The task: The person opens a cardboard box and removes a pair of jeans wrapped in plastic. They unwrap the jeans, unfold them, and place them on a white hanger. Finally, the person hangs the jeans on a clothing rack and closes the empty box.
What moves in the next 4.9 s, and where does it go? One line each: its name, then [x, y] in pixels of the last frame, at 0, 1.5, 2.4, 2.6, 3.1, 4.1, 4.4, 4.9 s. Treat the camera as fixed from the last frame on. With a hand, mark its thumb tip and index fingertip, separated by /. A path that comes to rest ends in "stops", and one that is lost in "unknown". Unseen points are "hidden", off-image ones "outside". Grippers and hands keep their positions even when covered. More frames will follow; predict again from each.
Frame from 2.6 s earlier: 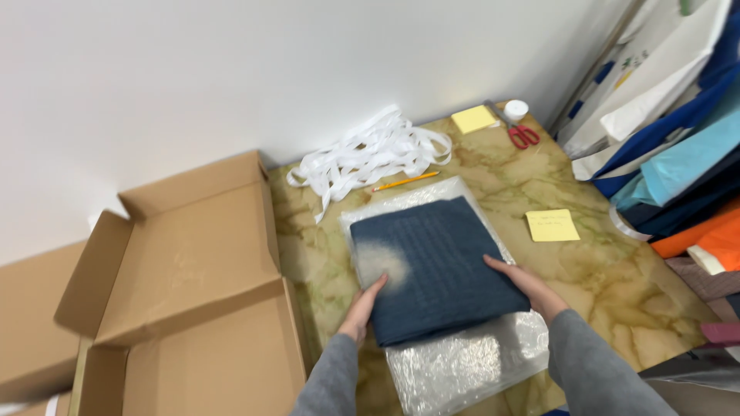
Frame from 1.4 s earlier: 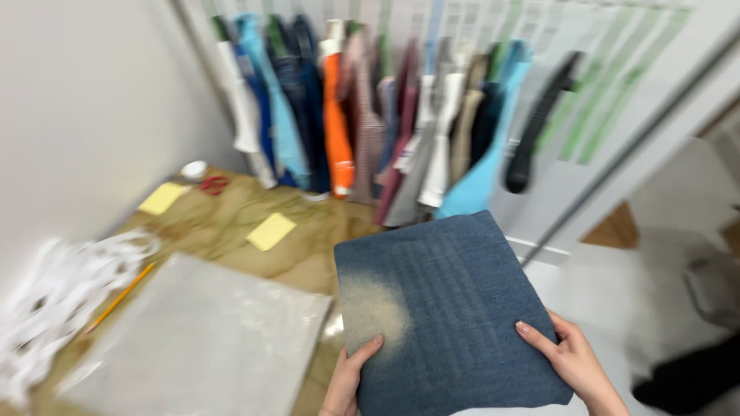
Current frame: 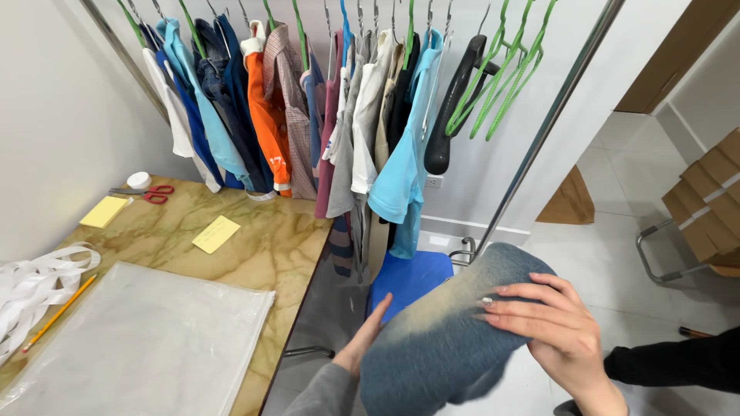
faded blue jeans: [451, 335] [455, 301] [429, 311] [403, 272] [367, 233] [407, 300] [423, 336] [463, 381]
white wire hanger: [430, 98] [430, 98] [430, 98] [430, 98] [435, 61] [434, 239] [457, 274] [560, 199]
left hand: [391, 296]/[417, 318] [418, 318]/[427, 312] [333, 288]/[332, 280] [321, 261]/[321, 260] [349, 241]/[343, 240] [420, 321]/[418, 312] [476, 383]/[476, 376] [394, 367]/[329, 325]
right hand: [521, 306]/[490, 320] [505, 313]/[498, 304] [511, 241]/[511, 244] [481, 199]/[489, 185] [432, 95]/[440, 86] [432, 320]/[442, 302] [461, 357]/[465, 354] [551, 331]/[544, 320]

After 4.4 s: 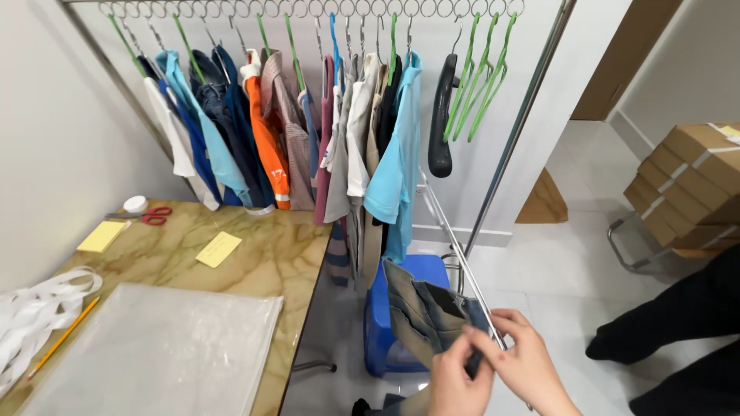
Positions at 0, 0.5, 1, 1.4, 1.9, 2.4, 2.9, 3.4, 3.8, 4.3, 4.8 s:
faded blue jeans: [434, 318] [474, 354] [470, 359] [462, 366] [357, 371] outside [379, 408] [353, 414] outside outside outside
white wire hanger: [460, 254] [540, 177] [585, 195] [564, 250] [500, 333] [447, 362] [531, 354] [393, 310] [339, 317] [335, 335] [354, 322]
left hand: [486, 352]/[485, 347] [409, 353]/[342, 322] [344, 297]/[347, 304] [365, 299]/[358, 314] [339, 291]/[340, 290] [311, 319]/[303, 308] [344, 342]/[350, 341] [229, 376]/[236, 373] [187, 358]/[192, 358] [176, 360]/[181, 360] [208, 360]/[216, 361]
right hand: [470, 331]/[472, 330] [545, 295]/[538, 288] [585, 283]/[567, 289] [582, 315]/[587, 288] [563, 388]/[518, 382] [524, 381]/[479, 388] [422, 331]/[393, 300] [459, 328]/[456, 310] [489, 350]/[487, 350] [505, 402]/[503, 409] [470, 363]/[475, 363]

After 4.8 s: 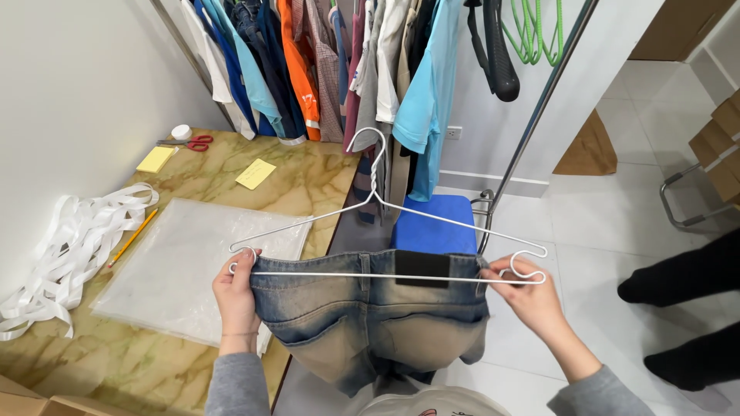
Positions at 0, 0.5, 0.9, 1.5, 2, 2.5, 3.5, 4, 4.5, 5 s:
faded blue jeans: [368, 314] [371, 327] [372, 323] [378, 317] [374, 304] [388, 299] [555, 263] [567, 192] [515, 136] [472, 105]
white wire hanger: [376, 229] [372, 241] [375, 246] [382, 243] [374, 229] [389, 218] [636, 202] [593, 127] [493, 79] [478, 50]
left hand: [248, 254]/[255, 256] [239, 250]/[246, 252] [236, 248]/[241, 252] [238, 246]/[247, 249] [232, 235]/[241, 239] [251, 242]/[259, 243] [481, 236]/[479, 227] [555, 199]/[560, 209] [487, 146]/[494, 141] [453, 104]/[459, 110]
right hand: [484, 276]/[488, 276] [541, 297]/[519, 305] [522, 311]/[527, 302] [518, 314]/[521, 297] [511, 309]/[521, 291] [508, 267]/[520, 266] [674, 215]/[676, 206] [613, 163]/[618, 158] [519, 117]/[508, 109] [478, 66]/[472, 60]

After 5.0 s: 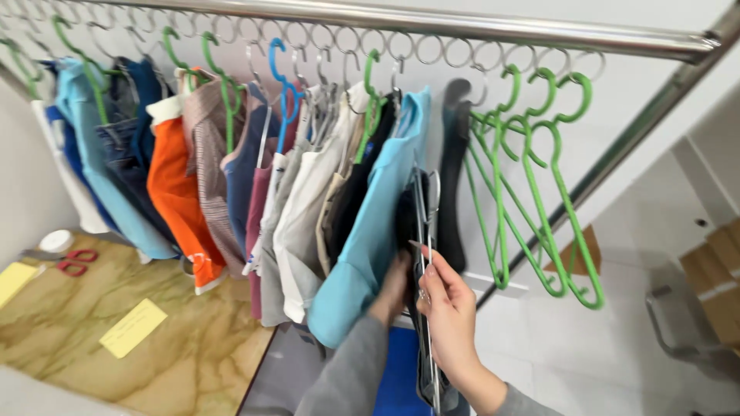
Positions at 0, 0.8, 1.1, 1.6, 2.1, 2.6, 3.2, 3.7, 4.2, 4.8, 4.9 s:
faded blue jeans: [422, 300] [416, 220] [412, 214] [426, 235] [400, 271] [422, 234] [413, 232] [415, 255] [415, 255] hidden hidden
white wire hanger: [428, 248] [430, 160] [427, 162] [438, 157] [438, 157] [438, 157] [438, 157] [438, 157] hidden hidden hidden
left hand: [408, 251]/[416, 258] [424, 300]/[409, 248] [412, 279]/[410, 238] [400, 238]/[399, 228] [388, 272]/[386, 264] [415, 277]/[414, 266] [408, 279]/[404, 257] [329, 378]/[334, 359] outside unknown
right hand: [427, 270]/[421, 249] [430, 156]/[428, 138] [427, 158]/[426, 143] [402, 323]/[388, 302] [410, 326]/[407, 311] [438, 352]/[436, 331] [418, 305]/[425, 294] [402, 361]/[387, 354] outside outside outside

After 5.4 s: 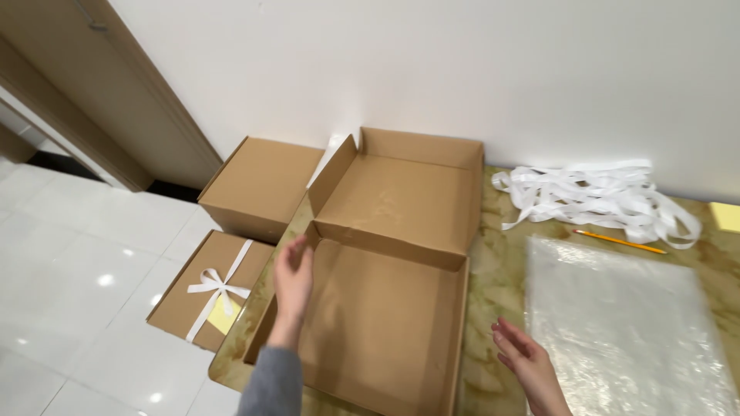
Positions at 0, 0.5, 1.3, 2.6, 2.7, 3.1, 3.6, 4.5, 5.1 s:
brown cardboard box with hinged lid: [382, 266] [385, 269] [375, 271] [344, 350] [344, 354] [352, 360] [356, 353] [361, 256] [339, 248]
left hand: [309, 250]/[306, 236] [333, 171]/[335, 177] [277, 217]/[295, 212] [212, 326]/[245, 317] [208, 350]/[239, 339] [221, 389]/[236, 365] [221, 366]/[241, 349] [247, 241]/[250, 219] [231, 209]/[249, 193]
right hand: [497, 338]/[499, 320] [472, 345]/[477, 334] [475, 341]/[479, 332] [514, 402]/[484, 367] outside/[472, 396] outside outside [517, 275]/[521, 259] [521, 258]/[513, 246]

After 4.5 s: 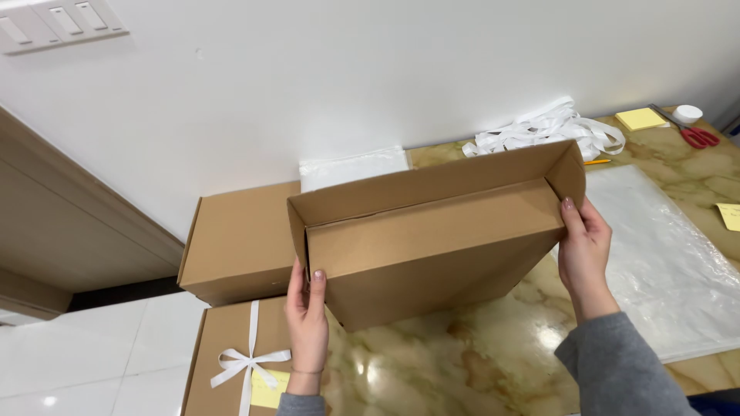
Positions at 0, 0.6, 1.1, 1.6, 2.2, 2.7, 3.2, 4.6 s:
brown cardboard box with hinged lid: [437, 243] [429, 240] [452, 281] [463, 338] [430, 372] outside outside [180, 263]
left hand: [317, 278]/[297, 260] [303, 249]/[307, 228] [323, 332]/[305, 288] outside/[365, 414] outside outside outside [72, 300]/[99, 304]
right hand: [568, 202]/[561, 189] [574, 185]/[556, 181] [599, 267]/[576, 247] [605, 354]/[580, 340] [546, 382]/[537, 373] [324, 403]/[323, 397] outside [244, 309]/[265, 311]

